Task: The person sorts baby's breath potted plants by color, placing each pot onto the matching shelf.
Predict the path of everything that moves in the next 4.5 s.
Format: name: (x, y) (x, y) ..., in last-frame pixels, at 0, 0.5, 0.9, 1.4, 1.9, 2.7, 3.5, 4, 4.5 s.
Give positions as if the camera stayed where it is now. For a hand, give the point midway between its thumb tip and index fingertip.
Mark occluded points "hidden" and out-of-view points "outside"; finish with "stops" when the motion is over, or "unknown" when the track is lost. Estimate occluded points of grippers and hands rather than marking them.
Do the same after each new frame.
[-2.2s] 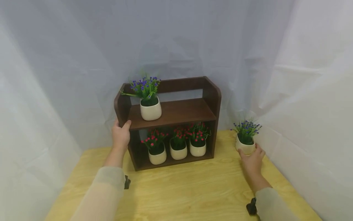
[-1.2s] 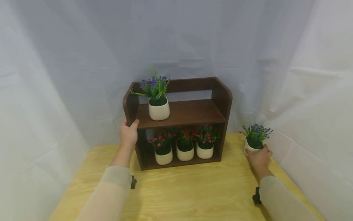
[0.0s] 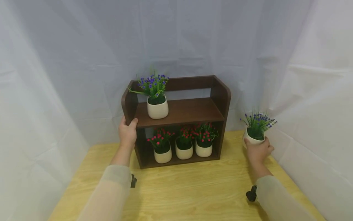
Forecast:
purple baby's breath in white pot: (255, 132) (255, 122) (256, 118) (253, 117) (234, 117) (206, 110) (200, 101) (197, 97) (196, 95)
right hand: (249, 137) (247, 128) (248, 123) (246, 123) (230, 123) (204, 117) (199, 107) (195, 104) (193, 102)

